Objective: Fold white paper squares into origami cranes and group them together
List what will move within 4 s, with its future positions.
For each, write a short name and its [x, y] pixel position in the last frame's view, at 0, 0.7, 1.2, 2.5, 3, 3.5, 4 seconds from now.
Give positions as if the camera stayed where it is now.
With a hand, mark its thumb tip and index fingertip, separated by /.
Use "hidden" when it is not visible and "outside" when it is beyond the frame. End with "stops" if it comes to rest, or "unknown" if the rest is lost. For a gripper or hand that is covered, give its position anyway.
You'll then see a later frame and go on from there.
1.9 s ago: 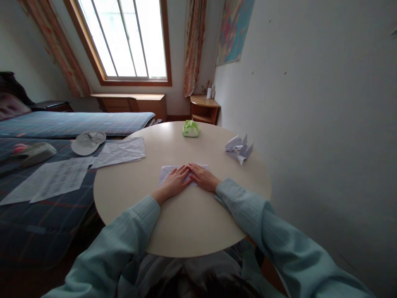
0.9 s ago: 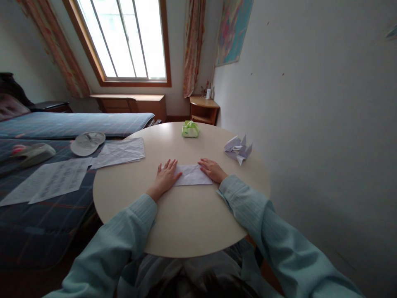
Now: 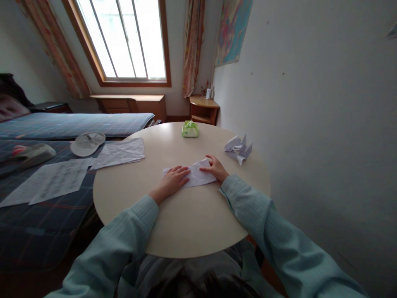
white origami paper sheet: [191, 175] [189, 177] [187, 178] [187, 178] [187, 177] [182, 176] [176, 172]
left hand: [189, 179]/[192, 172] [189, 179]/[189, 171] [186, 176]/[188, 170] [185, 177]/[186, 170] [185, 175]/[191, 170] [189, 178]/[190, 172] [184, 174]/[182, 167]
right hand: [200, 169]/[204, 156] [195, 179]/[193, 177] [195, 185]/[195, 182] [194, 184]/[194, 183] [193, 183]/[192, 179] [193, 182]/[191, 178] [195, 176]/[191, 173]

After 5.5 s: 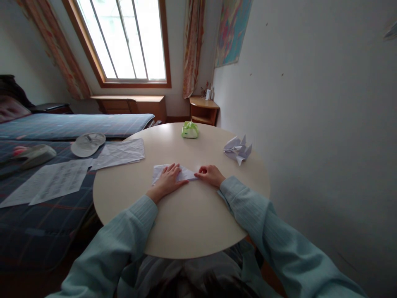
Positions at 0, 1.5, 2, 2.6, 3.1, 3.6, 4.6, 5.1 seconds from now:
white origami paper sheet: [174, 174] [186, 182] [199, 183] [199, 184] [195, 177] [194, 174] [188, 176] [188, 177]
left hand: [188, 181]/[182, 172] [184, 170]/[187, 171] [185, 171]/[184, 190] [188, 180]/[195, 178] [186, 181]/[190, 177] [185, 180]/[188, 175] [183, 175]/[184, 167] [183, 176]/[184, 168]
right hand: [195, 175]/[199, 176] [194, 171]/[195, 172] [200, 169]/[200, 170] [199, 168]/[200, 168] [202, 170]/[206, 158] [198, 169]/[203, 153] [200, 178]/[194, 181] [201, 177]/[194, 182]

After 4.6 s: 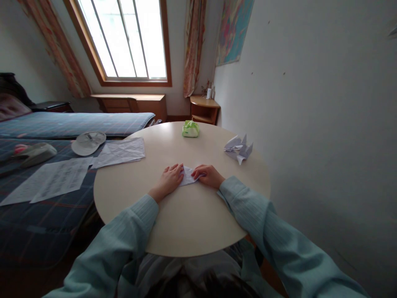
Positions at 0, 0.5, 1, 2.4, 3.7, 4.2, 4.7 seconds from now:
left hand: [183, 174]/[185, 166] [183, 175]/[185, 168] [183, 175]/[187, 169] [191, 181]/[187, 169] [184, 174]/[175, 168] [188, 182]/[182, 165] [185, 178]/[185, 168]
right hand: [201, 177]/[194, 180] [201, 177]/[195, 181] [201, 177]/[194, 181] [195, 176]/[188, 174] [203, 168]/[200, 168] [197, 174]/[191, 171] [196, 172]/[192, 171]

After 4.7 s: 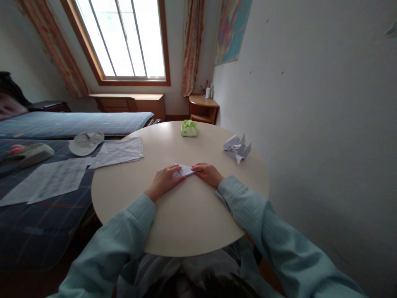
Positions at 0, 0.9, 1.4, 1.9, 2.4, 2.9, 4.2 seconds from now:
left hand: [184, 177]/[183, 168] [182, 180]/[182, 167] [182, 175]/[182, 169] [182, 173]/[183, 167] [181, 177]/[185, 166] [173, 171]/[181, 163] [179, 164]/[180, 170]
right hand: [195, 172]/[190, 171] [195, 172]/[191, 171] [195, 172]/[190, 171] [195, 172]/[191, 170] [192, 173]/[189, 173] [190, 170]/[196, 151] [194, 168]/[188, 165]

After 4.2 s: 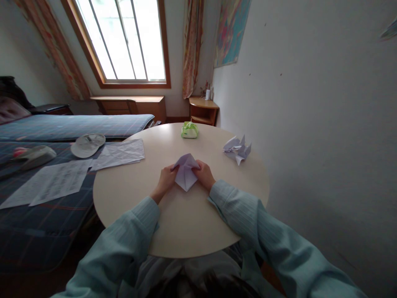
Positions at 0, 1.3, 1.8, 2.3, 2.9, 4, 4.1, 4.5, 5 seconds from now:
white origami paper sheet: [187, 171] [187, 166] [185, 174] [187, 180] [184, 186] stops
left hand: [179, 166]/[180, 172] [168, 156]/[179, 162] [177, 167]/[175, 160] [183, 174]/[183, 166] [185, 171]/[183, 171] stops
right hand: [194, 169]/[189, 167] [204, 153]/[194, 161] [192, 168]/[192, 161] [191, 171]/[191, 162] [187, 178]/[184, 170] stops

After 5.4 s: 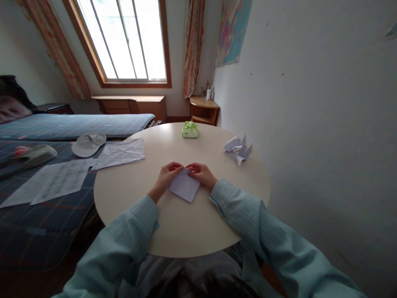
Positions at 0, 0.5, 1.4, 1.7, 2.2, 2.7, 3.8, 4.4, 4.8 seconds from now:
white origami paper sheet: [185, 185] [184, 186] [186, 175] [187, 174] [189, 178] stops
left hand: [185, 168]/[182, 168] [184, 168]/[182, 169] [180, 169]/[180, 168] [177, 173]/[179, 160] [192, 190]/[189, 168] [189, 180]/[189, 170] [187, 182]/[192, 173] [190, 177]/[189, 182] [193, 182]/[191, 185]
right hand: [187, 175]/[186, 169] [187, 176]/[186, 171] [191, 169]/[189, 169] [196, 171]/[193, 165] [192, 175]/[187, 170] [190, 173]/[186, 170] [193, 180]/[188, 173] [191, 190]/[185, 172] [191, 190]/[185, 171]

